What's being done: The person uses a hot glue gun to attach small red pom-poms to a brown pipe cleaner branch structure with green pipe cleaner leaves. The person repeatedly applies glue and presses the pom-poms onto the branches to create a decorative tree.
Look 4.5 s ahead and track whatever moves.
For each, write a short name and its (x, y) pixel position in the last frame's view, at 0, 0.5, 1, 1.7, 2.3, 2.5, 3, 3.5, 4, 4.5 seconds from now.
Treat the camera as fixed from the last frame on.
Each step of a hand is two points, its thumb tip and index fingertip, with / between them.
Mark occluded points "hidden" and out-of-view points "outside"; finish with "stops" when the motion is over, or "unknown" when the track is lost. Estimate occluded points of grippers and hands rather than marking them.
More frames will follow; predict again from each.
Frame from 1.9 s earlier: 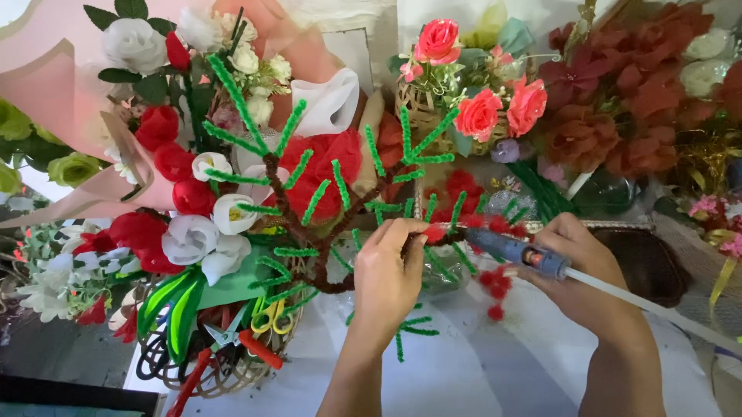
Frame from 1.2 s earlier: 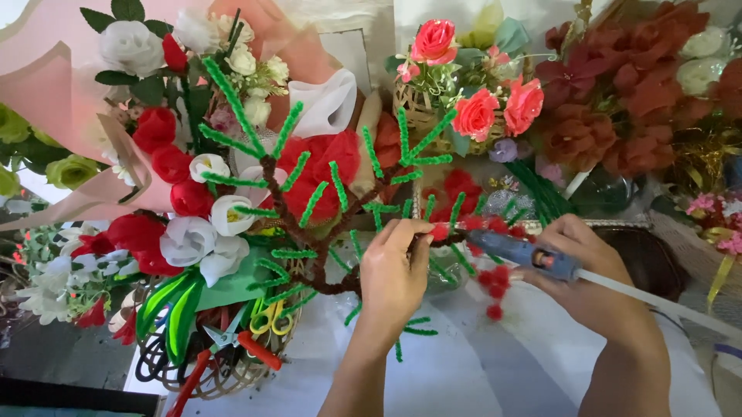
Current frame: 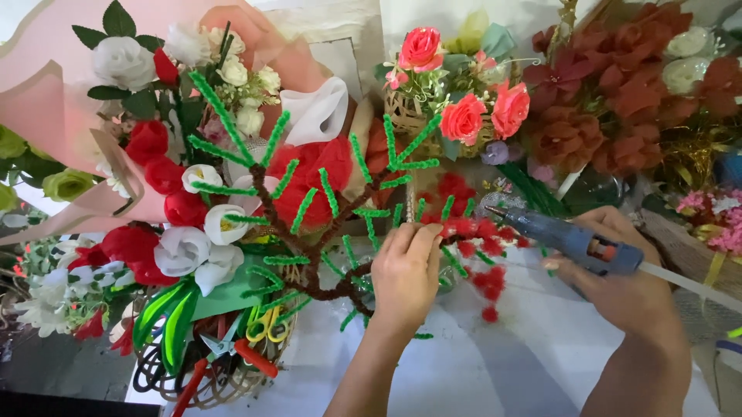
blue-gray hot glue gun: (570, 240) (574, 237) (576, 237) (586, 238) (619, 241) (632, 241) (647, 241) (636, 235) (637, 238) (596, 257)
small red pom-pom: (489, 314) (489, 314) (489, 314) (489, 314) (489, 314) (489, 314) (494, 309) (498, 303) (502, 298) (524, 322)
left hand: (433, 236)/(437, 228) (423, 245)/(436, 227) (425, 253)/(440, 228) (425, 238)/(422, 222) (465, 281)/(477, 275) (498, 353)/(511, 342) (490, 324)/(506, 291) (479, 326)/(497, 300) (494, 304)/(505, 288) (503, 323)/(514, 309)
right hand: (547, 257)/(559, 242) (552, 256)/(565, 234) (552, 252)/(564, 243) (558, 252)/(572, 244) (578, 251)/(605, 231) (585, 249)/(598, 232) (596, 251)/(621, 226) (593, 252)/(619, 223) (595, 253)/(617, 228) (566, 277)/(585, 246)

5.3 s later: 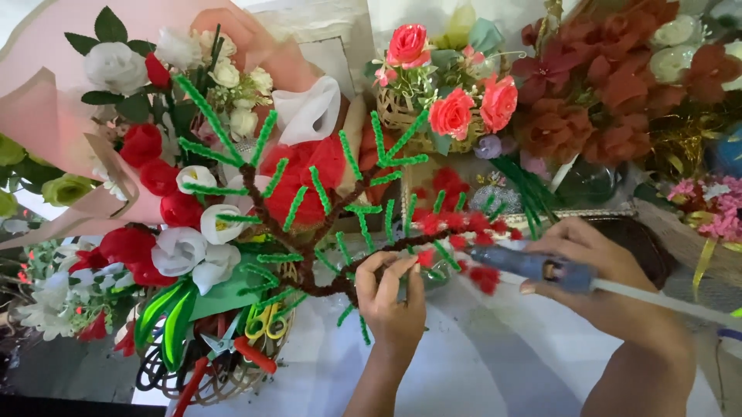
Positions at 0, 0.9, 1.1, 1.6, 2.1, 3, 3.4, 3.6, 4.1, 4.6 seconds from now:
blue-gray hot glue gun: (536, 266) (565, 249) (554, 258) (513, 266) (503, 261) (500, 260) (499, 258) (500, 261) (525, 254) (572, 247)
small red pom-pom: (425, 258) (431, 256) (433, 257) (430, 255) (427, 254) (427, 254) (427, 253) (427, 255) (434, 248) (440, 248)
left hand: (408, 262)/(413, 258) (415, 258)/(418, 259) (416, 258)/(420, 260) (417, 258)/(417, 258) (416, 258)/(418, 256) (414, 258)/(416, 256) (413, 258)/(416, 255) (414, 257)/(416, 256) (420, 251)/(424, 250) (431, 250)/(432, 255)
right hand: (524, 289)/(515, 249) (548, 269)/(553, 240) (546, 279)/(540, 244) (512, 284)/(518, 273) (506, 282)/(526, 268) (504, 271)/(520, 272) (502, 277)/(517, 266) (503, 278)/(523, 273) (516, 274)/(530, 260) (546, 264)/(577, 261)

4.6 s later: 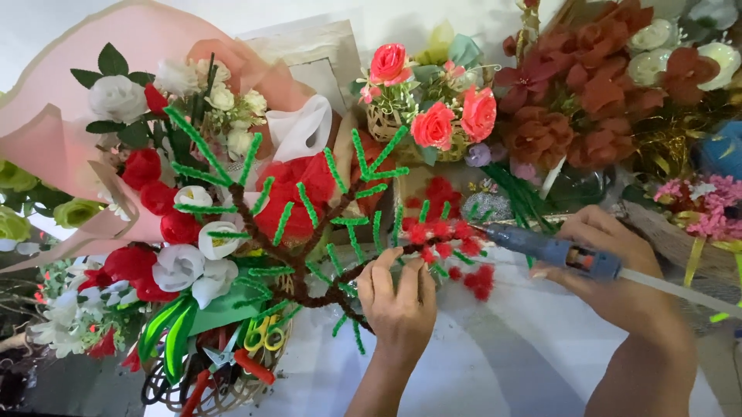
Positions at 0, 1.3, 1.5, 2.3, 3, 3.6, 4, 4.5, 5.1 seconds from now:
blue-gray hot glue gun: (554, 250) (570, 246) (578, 245) (696, 223) (648, 300) (629, 314) (607, 315) (599, 314) (590, 321)
left hand: (417, 258)/(418, 262) (417, 255)/(423, 256) (420, 256)/(423, 255) (437, 326)/(438, 319) (504, 317)/(497, 287) (481, 307)/(479, 281) (477, 307)/(487, 287) (484, 297)/(484, 298) (484, 310)/(490, 287)
right hand: (530, 268)/(560, 263) (547, 265)/(568, 245) (550, 265)/(573, 239) (645, 235)/(711, 210) (610, 304)/(645, 308) (602, 320)/(624, 320) (585, 327)/(602, 311) (579, 326)/(599, 320) (573, 335)/(592, 325)

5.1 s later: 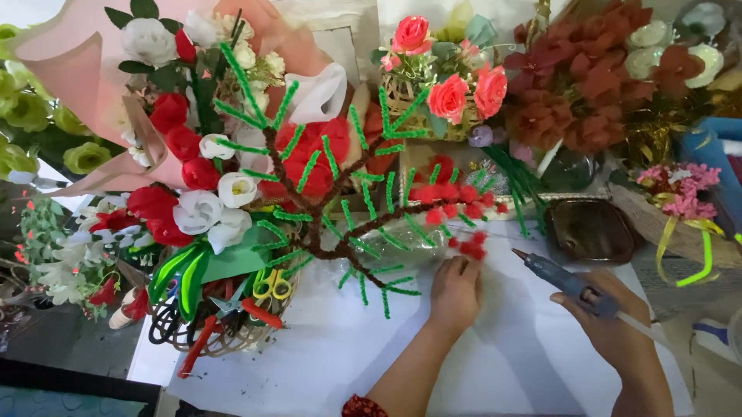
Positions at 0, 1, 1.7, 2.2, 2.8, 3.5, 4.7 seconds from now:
blue-gray hot glue gun: (570, 285) (550, 292) (543, 294) (557, 290) (491, 239) (654, 194) (453, 213)
small red pom-pom: hidden (476, 258) (479, 259) (494, 276) (366, 317) (363, 312) (364, 310)
left hand: (475, 278)/(482, 257) (470, 265)/(470, 254) (472, 263)/(475, 257) (482, 282)/(488, 276) (359, 322)/(361, 322) (357, 319)/(361, 316) (358, 316)/(362, 314)
right hand: (555, 297)/(572, 289) (538, 307)/(550, 296) (529, 306)/(541, 293) (541, 302)/(554, 283) (488, 259)/(488, 232) (644, 241)/(619, 231) (449, 233)/(471, 225)

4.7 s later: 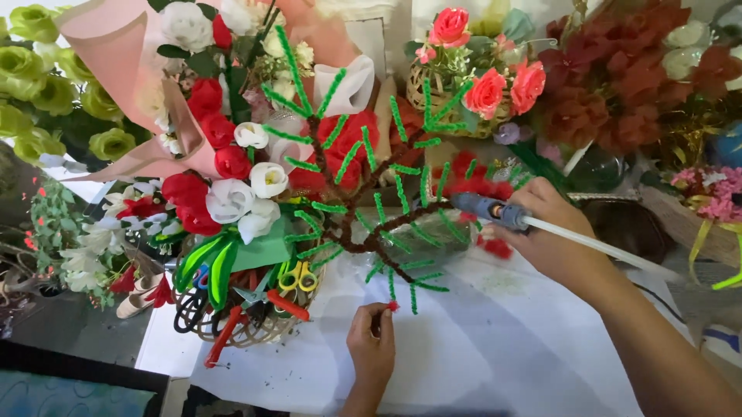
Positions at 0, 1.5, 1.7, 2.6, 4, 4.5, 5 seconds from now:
blue-gray hot glue gun: (492, 210) (498, 211) (499, 211) (539, 215) (591, 226) (596, 226) (578, 233)
small red pom-pom: (392, 306) (379, 312) (406, 336) hidden hidden hidden hidden
left hand: (386, 312)/(389, 309) (366, 314)/(368, 309) (371, 317)/(374, 308) (483, 342)/(497, 304) (514, 263)/(521, 230) (542, 259)/(558, 240) (516, 296)/(532, 265)
right hand: (487, 230)/(510, 222) (495, 231)/(514, 224) (495, 231)/(513, 223) (517, 234)/(552, 228) (574, 242)/(604, 241) (580, 241)/(609, 240) (560, 250)/(585, 239)

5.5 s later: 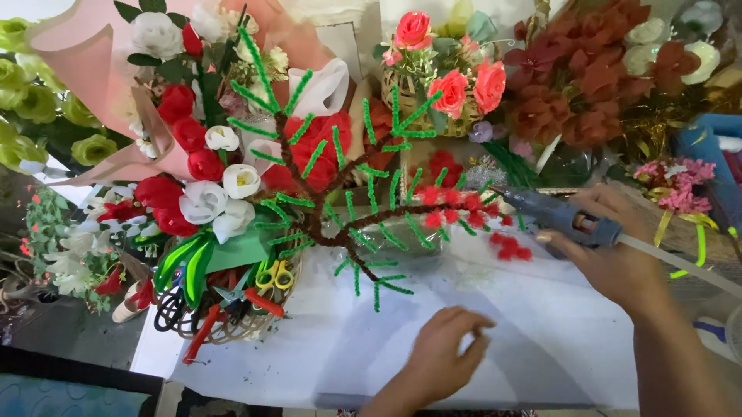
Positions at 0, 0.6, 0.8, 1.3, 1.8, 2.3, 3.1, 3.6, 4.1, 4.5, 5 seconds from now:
blue-gray hot glue gun: (560, 215) (562, 224) (566, 224) (563, 226) (553, 228) (550, 226) (546, 224) (490, 219) stops
brown and green pipe cleaner tree: (318, 202) (318, 202) (318, 202) (319, 201) (327, 199) (339, 204) (345, 214) stops
left hand: (484, 337)/(493, 326) (333, 296)/(327, 274) (347, 286)/(322, 256) (354, 280)/(319, 243) (356, 269)/(350, 249) (367, 274)/(360, 258) (381, 279)/(364, 267) (382, 281)/(366, 269) (384, 279)/(365, 268) (384, 278)/(365, 268) (378, 284)/(357, 266)
right hand: (541, 233)/(566, 222) (540, 240)/(556, 228) (545, 241)/(562, 228) (547, 243)/(560, 233) (536, 246)/(554, 236) (536, 244)/(549, 230) (532, 243)/(551, 233) (489, 240)/(508, 231) (487, 234)/(504, 228) stops

